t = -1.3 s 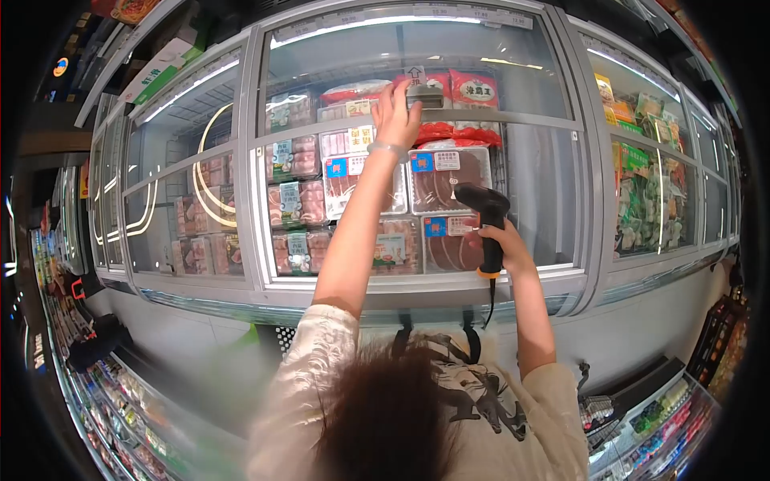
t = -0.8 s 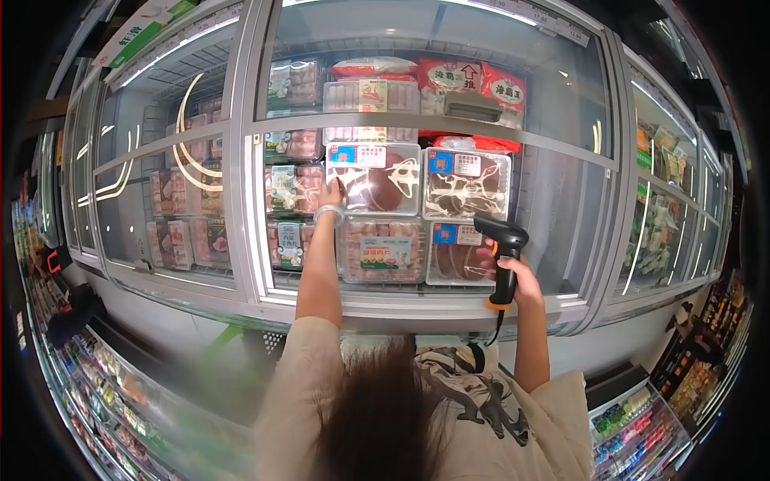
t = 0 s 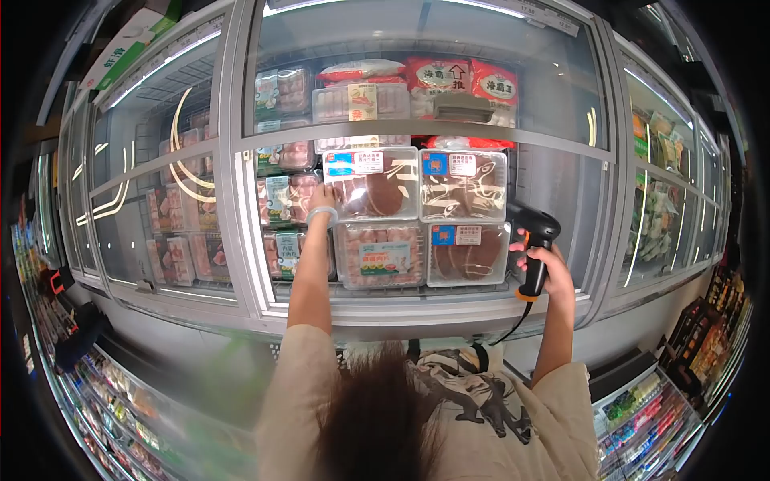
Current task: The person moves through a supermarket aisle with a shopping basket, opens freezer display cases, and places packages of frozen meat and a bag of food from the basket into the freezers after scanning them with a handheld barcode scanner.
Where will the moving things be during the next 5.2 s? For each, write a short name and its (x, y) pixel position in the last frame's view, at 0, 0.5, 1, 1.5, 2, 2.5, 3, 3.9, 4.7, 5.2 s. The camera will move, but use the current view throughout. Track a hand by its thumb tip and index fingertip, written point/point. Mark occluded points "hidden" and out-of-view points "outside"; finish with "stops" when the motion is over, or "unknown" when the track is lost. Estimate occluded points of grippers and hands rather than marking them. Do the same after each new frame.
black and orange barcode scanner: (537, 240) (545, 187) (475, 232) (473, 331) (474, 327) (532, 390) (462, 449) (529, 453) (432, 331) (480, 162)
sliding glass freezer lid: (431, 72) (446, 66) (447, 138) (451, 258) (432, 265) (401, 282) (401, 282) (401, 282) (374, 255) (342, 86)
clear tray of red meat with blue label: (372, 183) (353, 188) stops
black shopping basket with green handle: (284, 359) (284, 359) (284, 359) (284, 359) (284, 359) (284, 359) (284, 359) (305, 399) (300, 383) (285, 362)
left hand: (332, 184)/(328, 189) (467, 135)/(464, 101) (457, 241)/(464, 220) (456, 342)/(462, 327) (458, 328)/(456, 316) (396, 385)/(383, 378) (234, 416)/(221, 415) (243, 398)/(219, 401) (243, 400)/(220, 407) (324, 317)/(328, 317)
right hand: (534, 250)/(523, 232) (538, 206)/(533, 186) (482, 263)/(473, 230) (480, 355)/(472, 332) (480, 349)/(470, 324) (524, 405)/(520, 377) (456, 457)/(460, 438) (515, 453)/(523, 450) (426, 344)/(449, 332) (465, 189)/(499, 160)

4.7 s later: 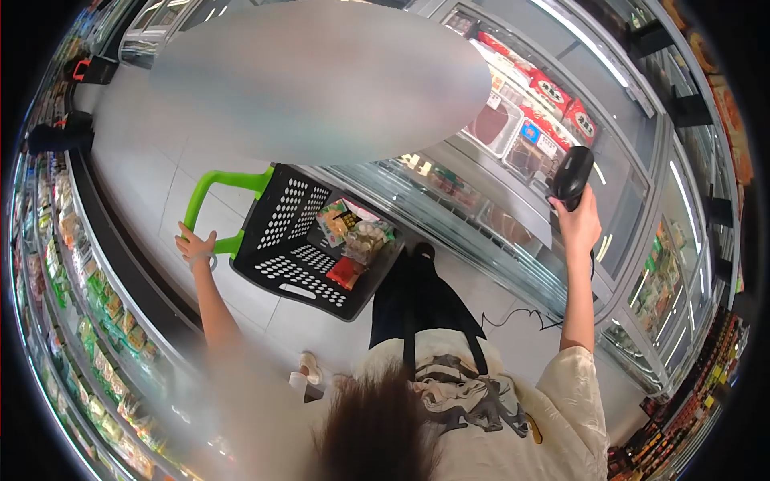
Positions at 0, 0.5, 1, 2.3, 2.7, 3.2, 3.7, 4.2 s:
black and orange barcode scanner: (571, 178) (606, 121) (613, 92) (642, 294) (659, 305) (651, 253) (677, 275) (668, 242)
sliding glass freezer lid: (541, 120) (537, 53) (564, 52) (597, 74) stops
black shopping basket with green handle: (315, 243) (309, 215) (309, 215) (309, 215) (309, 215) (309, 215) (309, 215) hidden
red and white bag of frozen dumplings: (363, 214) hidden hidden (624, 276) (649, 271) (626, 219) (575, 140) (562, 95)
left hand: (212, 234)/(179, 222) (340, 230)/(341, 234) (367, 221)/(367, 225) (582, 282)/(580, 278) (628, 239)/(627, 223) (606, 191)/(600, 186) (561, 123)/(555, 126) (538, 93)/(537, 96)
right hand: (552, 200)/(585, 181) (591, 132)/(613, 128) (595, 90)/(614, 97) (645, 304)/(637, 278) (653, 326)/(657, 295) (649, 273)/(645, 246) (676, 281)/(672, 273) (672, 263)/(670, 253)

